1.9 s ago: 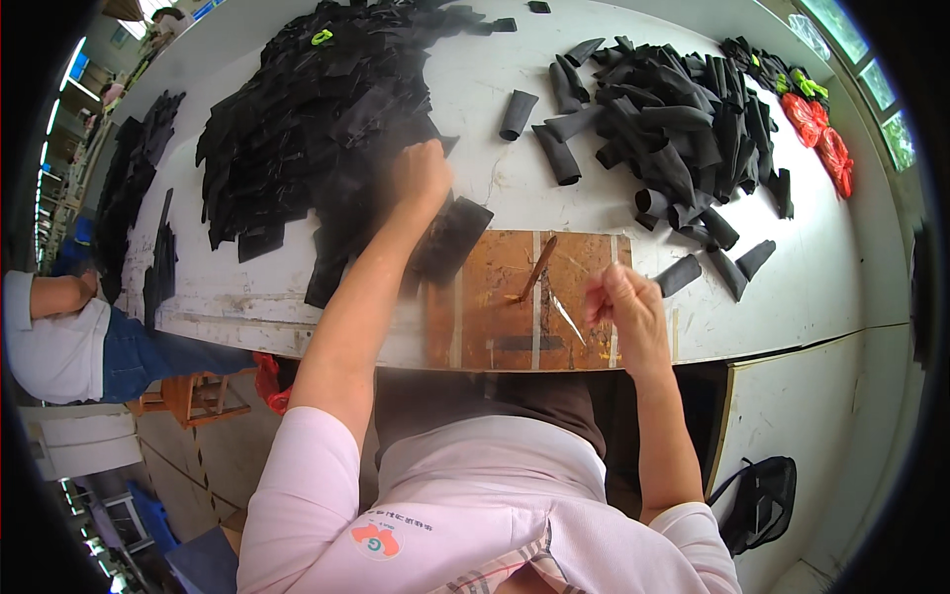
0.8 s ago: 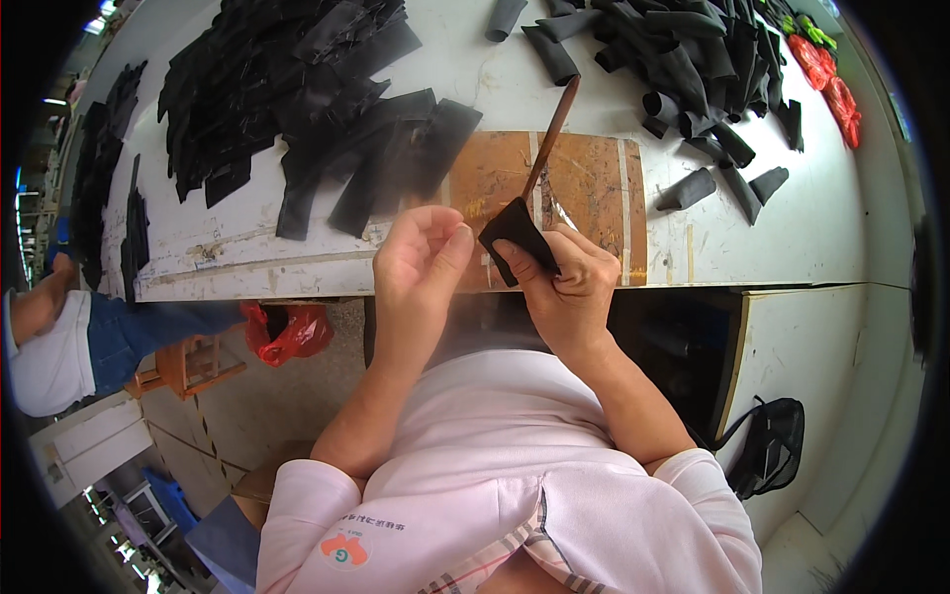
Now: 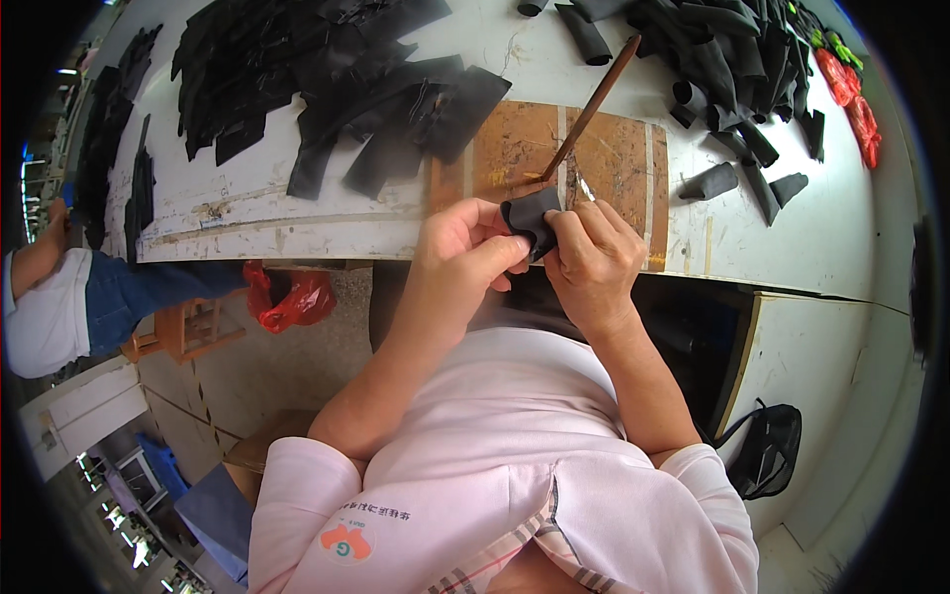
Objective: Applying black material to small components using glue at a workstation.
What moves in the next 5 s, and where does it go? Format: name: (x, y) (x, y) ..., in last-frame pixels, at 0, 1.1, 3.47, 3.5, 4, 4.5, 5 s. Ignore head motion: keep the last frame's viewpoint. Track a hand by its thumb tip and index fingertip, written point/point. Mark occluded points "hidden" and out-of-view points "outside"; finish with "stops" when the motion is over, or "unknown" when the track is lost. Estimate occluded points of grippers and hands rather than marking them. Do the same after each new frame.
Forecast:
black fabric sleeve: (531, 220) (505, 175) (570, 278) (564, 299) (587, 96) (572, 105) (580, 110)
left hand: (522, 237)/(523, 227) (524, 240)/(525, 226) (557, 252)/(565, 202) (561, 263)/(578, 206) (538, 84)/(561, 60) (525, 102)/(551, 68) (549, 125)/(550, 90)
right hand: (555, 241)/(563, 235) (541, 245)/(548, 222) (597, 227)/(594, 243) (605, 248)/(599, 259) (622, 73)/(598, 123) (595, 68)/(581, 120) (591, 82)/(574, 126)

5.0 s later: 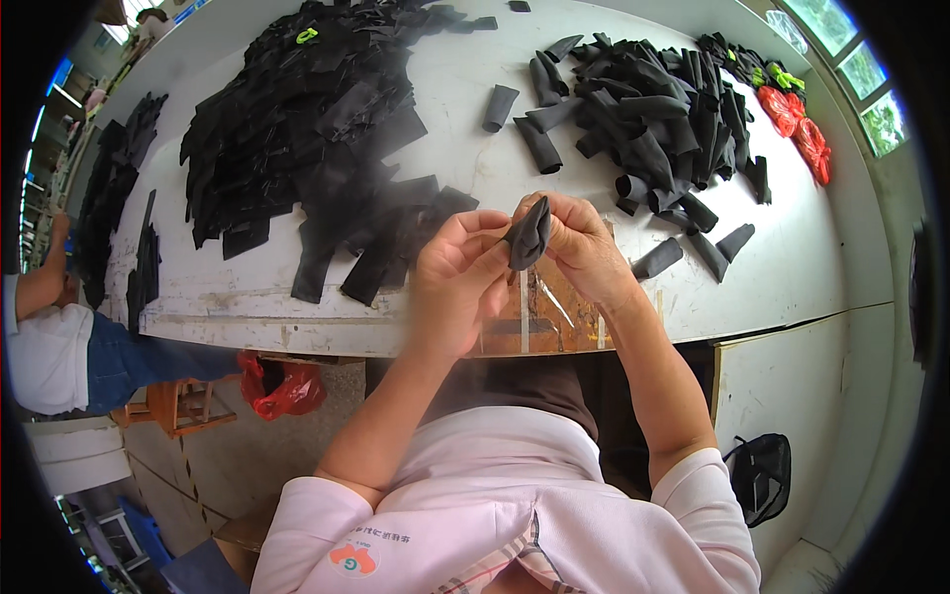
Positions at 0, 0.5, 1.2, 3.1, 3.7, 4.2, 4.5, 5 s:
black fabric sleeve: (528, 233) (511, 204) (558, 225) hidden hidden hidden hidden hidden
black fabric sleeve: (450, 208) (450, 208) (450, 208) (450, 208) (450, 208) (450, 208) (450, 208) (484, 308)
left hand: (505, 250)/(506, 218) (500, 216)/(501, 198) (573, 244)/(569, 226) unknown
right hand: (535, 210)/(526, 244) (525, 242)/(554, 224) (535, 261)/(538, 263) (626, 188)/(590, 210) (479, 354)/(497, 354) (501, 326)/(505, 336) (514, 306)/(508, 324) (492, 344)/(499, 324)

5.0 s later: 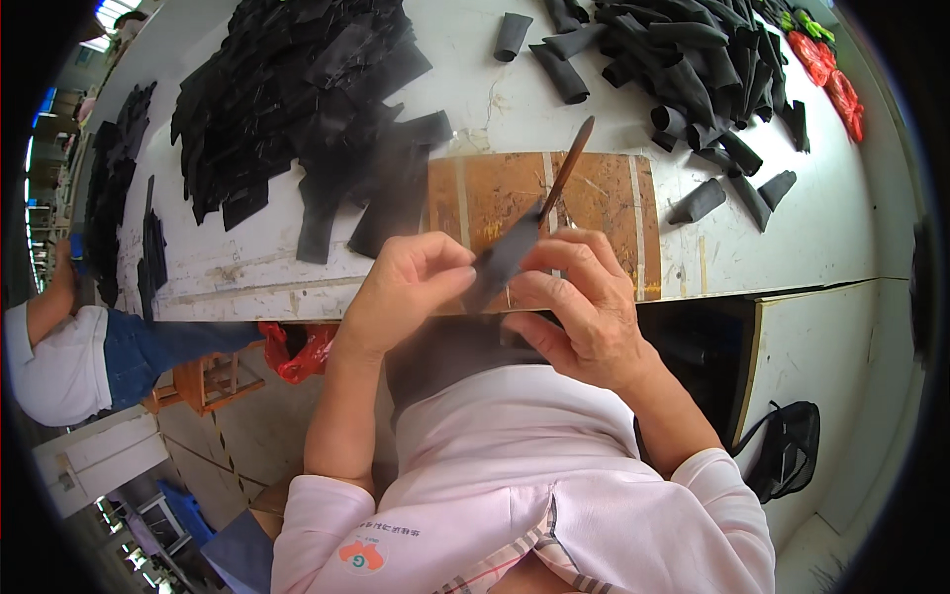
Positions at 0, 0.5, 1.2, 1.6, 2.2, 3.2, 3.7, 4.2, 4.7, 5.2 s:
black fabric sleeve: (505, 258) (535, 364) (530, 362) (505, 250) (440, 253) (515, 298) (586, 183) (514, 96) (574, 159) (575, 152)
left hand: (467, 272)/(465, 262) (503, 307)/(516, 322) (512, 341)/(523, 331) (498, 291)/(492, 281) (472, 311)/(462, 277) (525, 286)/(520, 254) (496, 164)/(569, 64) (462, 112)/(479, 100) (548, 164)/(550, 137) (574, 159)/(566, 145)
right hand: (517, 299)/(524, 276) (531, 326)/(543, 327) (535, 328)/(546, 325) (499, 295)/(507, 267) (491, 293)/(500, 290) (529, 282)/(549, 276) (630, 107)/(612, 154) (554, 101)/(553, 150) (586, 141)/(568, 161) (552, 205)/(558, 190)

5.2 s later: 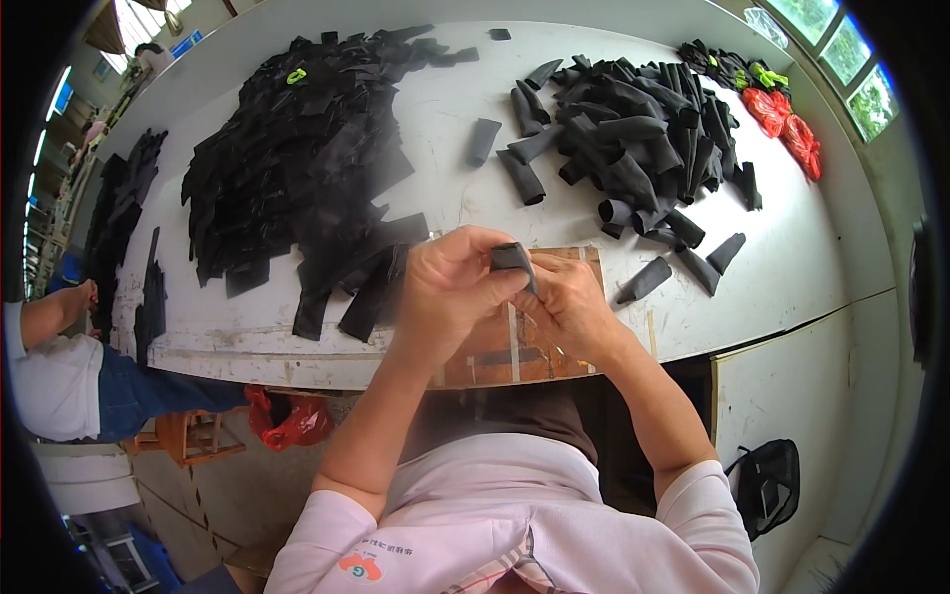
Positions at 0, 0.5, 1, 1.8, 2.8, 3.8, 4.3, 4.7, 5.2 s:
black fabric sleeve: (514, 264) (517, 268) (485, 270) hidden hidden hidden hidden hidden hidden
black fabric sleeve: (367, 309) (367, 309) (367, 309) (343, 302) (470, 373) (474, 332) (465, 338) (474, 435) (500, 332)
left hand: (515, 268)/(510, 258) (503, 257)/(510, 241) (443, 255)/(456, 243) (363, 309)/(354, 302) (430, 360)/(452, 337) (446, 357)/(445, 346) (444, 355)/(443, 337) (461, 424)/(484, 373) (493, 302)/(498, 289)
right hand: (507, 300)/(512, 287) (503, 298)/(507, 289) (494, 307)/(519, 311) (500, 325)/(497, 352) (490, 362)/(519, 364) (470, 358)/(470, 348) (467, 358)/(468, 370) (490, 383)/(491, 391) (514, 291)/(531, 296)

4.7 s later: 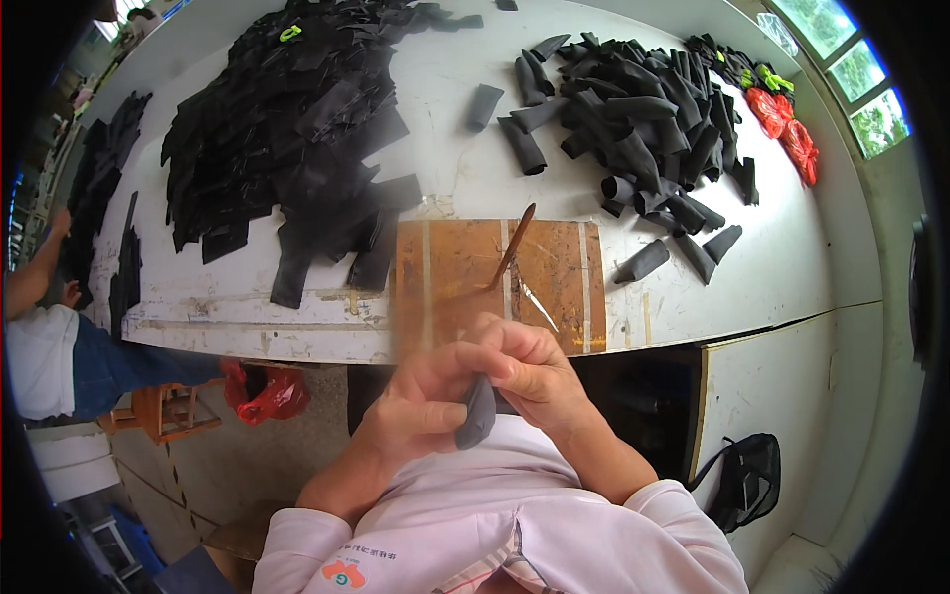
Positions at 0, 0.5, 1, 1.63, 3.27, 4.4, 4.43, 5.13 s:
black fabric sleeve: (477, 411) (524, 293) (516, 200) (521, 246) (493, 234) hidden hidden hidden
black fabric sleeve: (374, 255) (374, 255) (374, 255) (374, 255) hidden (375, 247) (377, 246) (445, 350)
left hand: (461, 399)/(487, 344) (510, 262)/(516, 249) (471, 202)/(489, 183) (492, 245)/(494, 215) (452, 213)/(472, 208) (354, 261)/(354, 256) (358, 263)/(360, 258) (398, 317)/(418, 321)
right hand: (492, 355)/(491, 365) (534, 252)/(549, 260) (533, 187)/(527, 220) (534, 223)/(528, 251) (503, 269)/(520, 268) (439, 314)/(445, 319) (435, 317)/(442, 313) (458, 330)/(460, 321)

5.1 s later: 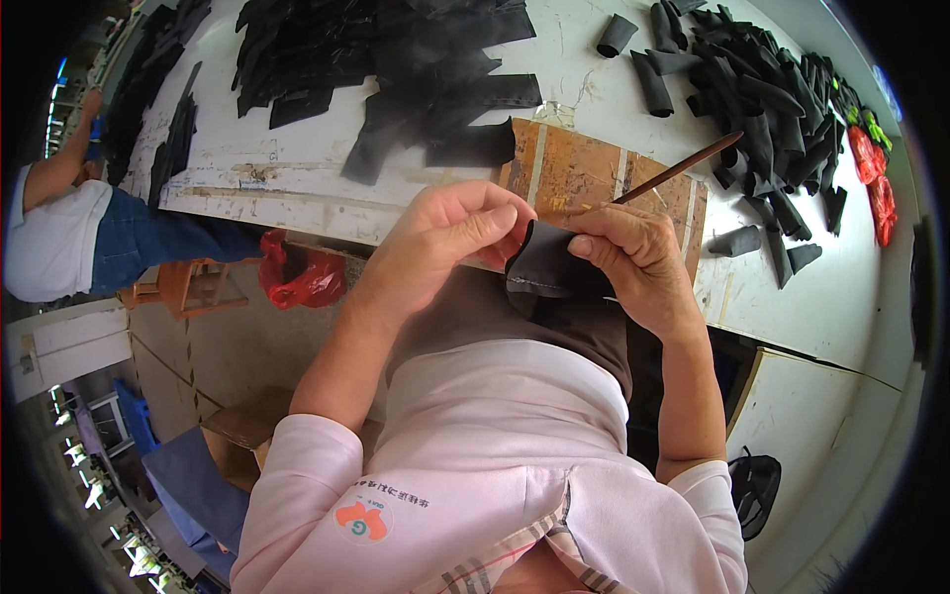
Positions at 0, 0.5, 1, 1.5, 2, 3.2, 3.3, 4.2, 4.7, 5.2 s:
black fabric sleeve: (555, 263) (545, 204) (543, 192) (613, 283) (759, 170) (660, 120) (665, 156) (686, 151) hidden hidden
black fabric sleeve: (469, 146) (469, 146) (469, 146) (469, 146) (469, 146) (469, 146) (469, 146) (469, 146) (485, 133) (564, 148)
left hand: (513, 211)/(528, 222) (535, 235)/(540, 229) (563, 227)/(560, 204) (602, 296)/(641, 253) (700, 162)/(715, 129) (623, 122)/(637, 108) (646, 156)/(653, 147) (653, 121)/(667, 132) (488, 149)/(482, 151) (498, 166)/(522, 138)
right hand: (571, 244)/(574, 235) (561, 249)/(586, 216) (587, 231)/(590, 231) (635, 242)/(612, 228) (750, 152)/(732, 186) (621, 209)/(661, 191) (619, 213)/(644, 204) (637, 187)/(636, 187) (678, 204)/(645, 220) (650, 219)/(581, 206)

